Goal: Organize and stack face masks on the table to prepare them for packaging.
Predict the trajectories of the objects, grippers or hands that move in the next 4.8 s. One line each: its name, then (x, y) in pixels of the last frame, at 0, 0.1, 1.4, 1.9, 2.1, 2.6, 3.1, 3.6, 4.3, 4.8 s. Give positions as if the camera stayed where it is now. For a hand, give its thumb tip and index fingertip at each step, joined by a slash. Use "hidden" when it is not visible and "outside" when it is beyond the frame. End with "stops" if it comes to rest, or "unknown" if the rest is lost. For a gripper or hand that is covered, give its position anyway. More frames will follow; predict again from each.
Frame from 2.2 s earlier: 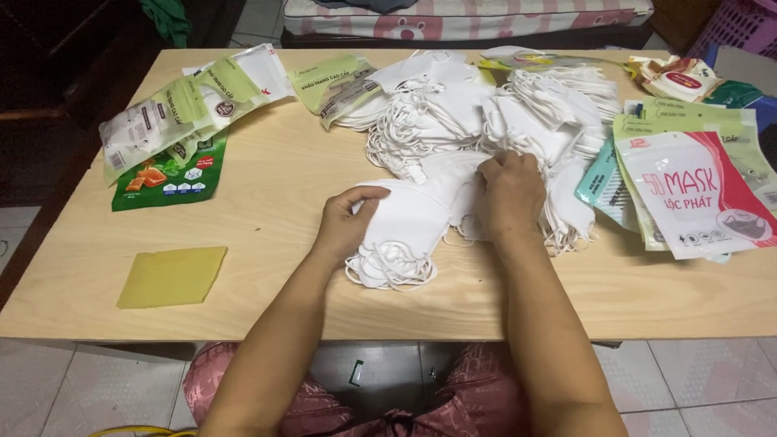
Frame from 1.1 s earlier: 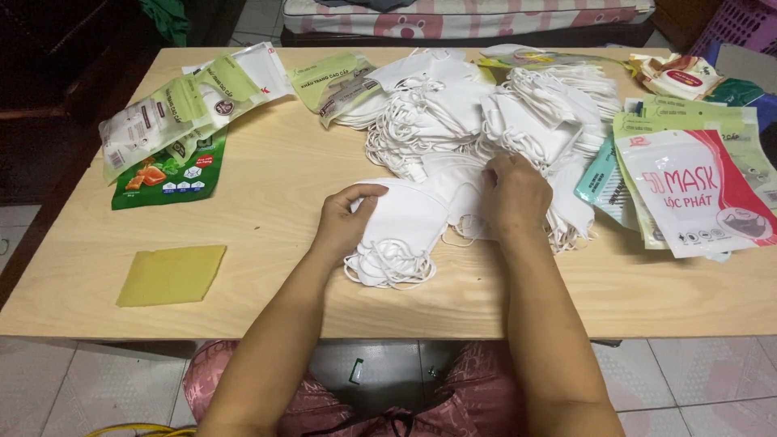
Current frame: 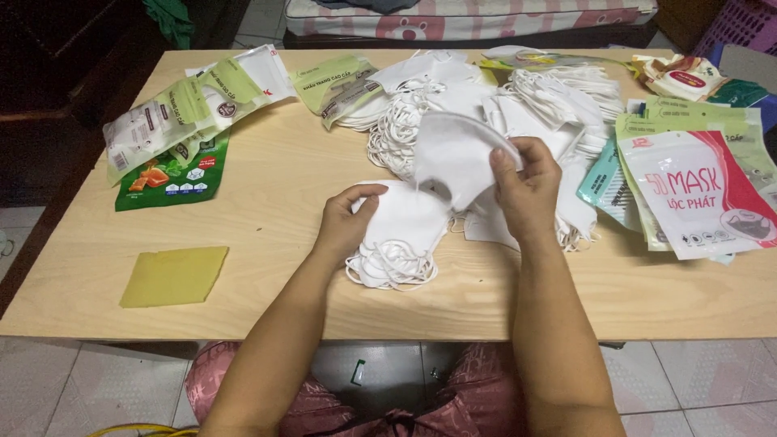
stack of white face masks: (396, 234) (393, 240) (398, 234) (395, 244) (401, 235) (400, 234) (399, 238) (431, 237) (458, 245) (458, 245)
second stack of white face masks: hidden hidden hidden hidden hidden hidden hidden hidden (367, 177) (382, 200)
white face mask: (459, 158) (452, 167) (406, 213) hidden hidden hidden hidden hidden hidden hidden
white face mask: hidden hidden (455, 180) (409, 218) (403, 225) (402, 220) hidden hidden hidden hidden
white face mask: hidden hidden hidden (457, 168) (457, 168) (468, 159) (400, 223) hidden hidden hidden
left hand: (375, 197)/(384, 188) (376, 190)/(383, 185) (382, 203)/(387, 192) (358, 178)/(383, 193) (384, 202)/(382, 199) (381, 200)/(377, 175) (387, 201)/(386, 196) (401, 208)/(394, 204) (341, 156)/(341, 147) (353, 178)/(336, 143)
right hand: (498, 151)/(504, 146) (489, 155)/(495, 151) (476, 178)/(478, 175) (428, 210)/(431, 198) (440, 183)/(441, 168) (488, 154)/(491, 154) (415, 203)/(415, 189) (468, 159)/(470, 151) (457, 196)/(463, 176) (457, 209)/(467, 195)

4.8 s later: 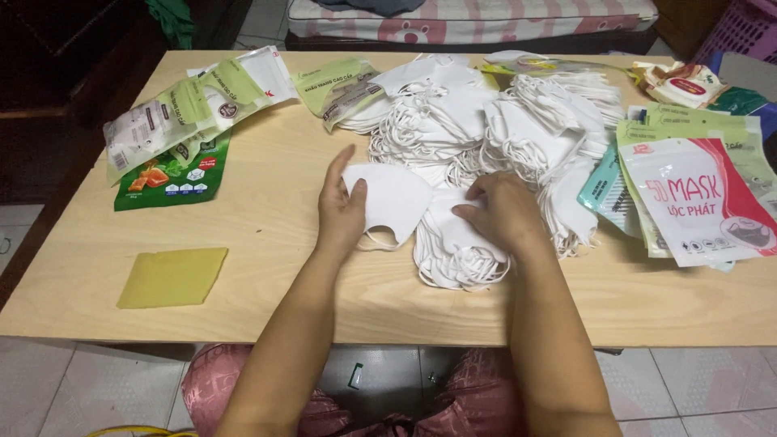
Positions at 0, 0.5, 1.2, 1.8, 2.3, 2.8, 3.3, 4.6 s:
second stack of white face masks: (386, 203) (382, 208) (386, 208) (373, 204) (383, 212) (377, 204) (374, 201) (362, 189)
white face mask: (459, 221) (444, 220) (391, 203) hidden hidden hidden hidden hidden
white face mask: hidden hidden (460, 228) (466, 224) (405, 212) (380, 199) hidden hidden
white face mask: hidden hidden hidden hidden hidden (456, 224) (463, 237) (364, 180)
left hand: (358, 181)/(342, 146) (361, 175)/(377, 175) (358, 185)/(359, 167) (344, 186)/(351, 171) (375, 188)/(372, 177) (337, 176)/(337, 160) (350, 190)/(362, 184) (319, 169)/(314, 162)
right hand: (460, 212)/(470, 199) (448, 186)/(456, 179) (465, 221)/(467, 197) (473, 199)/(481, 183) (424, 189)/(433, 174) (465, 213)/(466, 199) (482, 202)/(476, 179) (455, 217)/(460, 188)

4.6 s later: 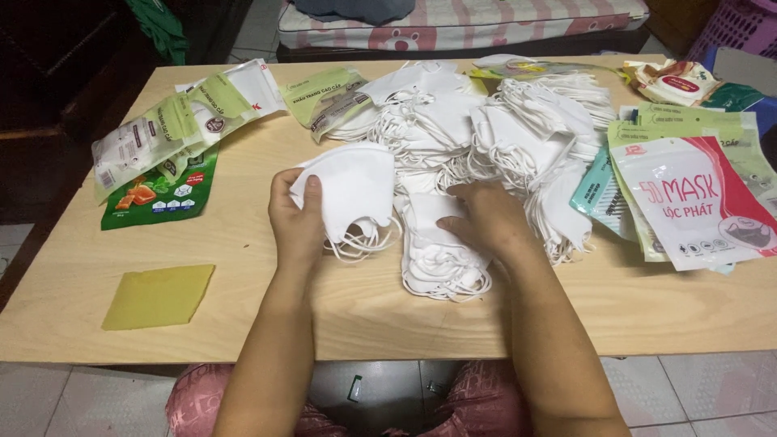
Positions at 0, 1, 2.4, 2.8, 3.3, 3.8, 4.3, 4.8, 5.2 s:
second stack of white face masks: (352, 197) (361, 217) (363, 210) (357, 210) (377, 238) (372, 216) (371, 227) (365, 217) (366, 217)
white face mask: hidden hidden (443, 232) (445, 229) (395, 237) (375, 210) hidden hidden hidden
white face mask: hidden hidden hidden hidden hidden (444, 176) (396, 221) (369, 213) hidden
left hand: (309, 179)/(304, 172) (333, 195)/(346, 187) (331, 188)/(336, 178) (325, 191)/(335, 180) (373, 204)/(371, 195) (339, 186)/(337, 183) (346, 187)/(353, 181) (341, 193)/(342, 180) (342, 193)/(345, 183)
right hand: (446, 221)/(451, 192) (450, 218)/(453, 199) (439, 225)/(449, 201) (448, 210)/(449, 200) (402, 213)/(412, 193) (473, 169)/(479, 144) (421, 199)/(418, 180) (438, 218)/(441, 195) (444, 227)/(457, 195)

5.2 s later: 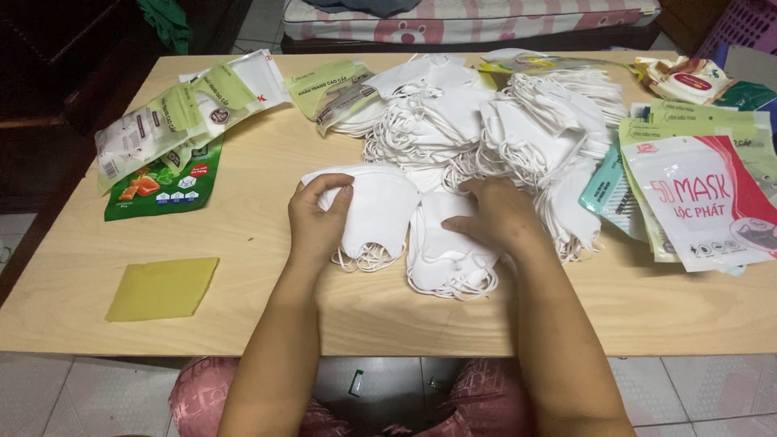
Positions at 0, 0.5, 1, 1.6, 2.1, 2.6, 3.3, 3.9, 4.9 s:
stack of white face masks: (450, 245) (450, 245) (450, 245) (450, 245) (450, 245) (450, 245) (439, 249) (447, 246) (470, 200)
second stack of white face masks: (371, 212) (370, 214) (365, 217) (375, 216) (370, 213) (365, 216) (369, 213) (374, 213) (393, 226)
white face mask: (447, 228) (449, 214) (422, 234) (382, 210) hidden hidden hidden hidden hidden
white face mask: hidden hidden hidden (451, 246) (450, 240) (395, 241) (372, 215) (375, 217) (395, 231)
left hand: (347, 189)/(350, 179) (347, 190)/(351, 179) (345, 191)/(354, 181) (346, 190)/(349, 176) (338, 191)/(350, 178) (348, 189)/(363, 182) (331, 183)/(330, 175) (337, 185)/(335, 178) (377, 204)/(375, 189)
right hand: (449, 224)/(463, 192) (463, 181)/(458, 173) (423, 198)/(423, 187) (445, 200)/(447, 177) (459, 194)/(458, 185) (403, 196)/(401, 187) (448, 234)/(465, 196) (451, 233)/(456, 192) (493, 180)/(493, 186)

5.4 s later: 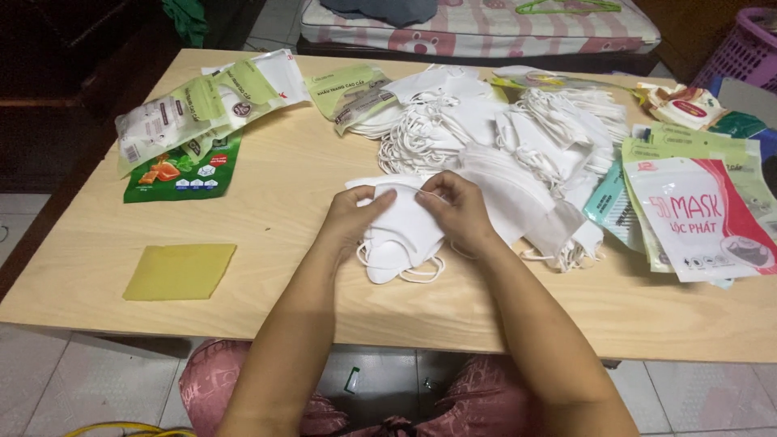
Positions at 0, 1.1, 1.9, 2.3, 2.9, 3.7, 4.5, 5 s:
white face mask: hidden (469, 209) (464, 207) (413, 241) (416, 231) hidden hidden hidden
white face mask: hidden hidden hidden hidden (470, 200) (470, 200) (475, 193) (424, 225)
left hand: (395, 194)/(389, 196) (386, 191)/(383, 189) (381, 191)/(387, 181) (408, 212)/(406, 197) (395, 208)/(395, 182) (398, 209)/(400, 192) (397, 212)/(404, 203) (379, 176)/(405, 200)
right hand: (416, 196)/(419, 186) (487, 197)/(484, 195) (491, 174)/(493, 170) (427, 198)/(427, 186) (480, 193)/(484, 190) (489, 199)/(489, 184) (506, 174)/(501, 176) (451, 190)/(447, 186)

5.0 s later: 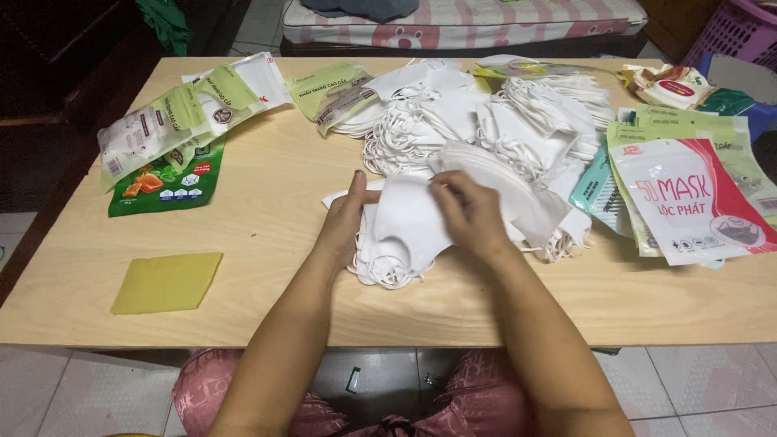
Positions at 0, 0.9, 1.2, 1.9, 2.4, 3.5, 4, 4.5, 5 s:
white face mask: hidden (432, 263) (440, 261) (450, 226) (408, 222) hidden hidden hidden hidden
white face mask: hidden hidden hidden hidden (476, 202) (414, 226) hidden hidden hidden
white face mask: hidden hidden hidden hidden hidden hidden hidden (470, 182) (459, 194)
left hand: (361, 176)/(391, 198) (384, 200)/(384, 195) (376, 199)/(366, 178) (380, 200)/(387, 190) (385, 200)/(384, 195) (384, 195)/(386, 197) (363, 175)/(389, 190) (397, 200)/(392, 193) (390, 193)/(392, 192)
right hand: (435, 186)/(431, 182) (453, 279)/(444, 247) (466, 265)/(459, 253) (490, 223)/(485, 204) (497, 207)/(505, 188) (437, 199)/(442, 193) (451, 184)/(450, 179) (485, 197)/(491, 179) (491, 189)/(494, 187)

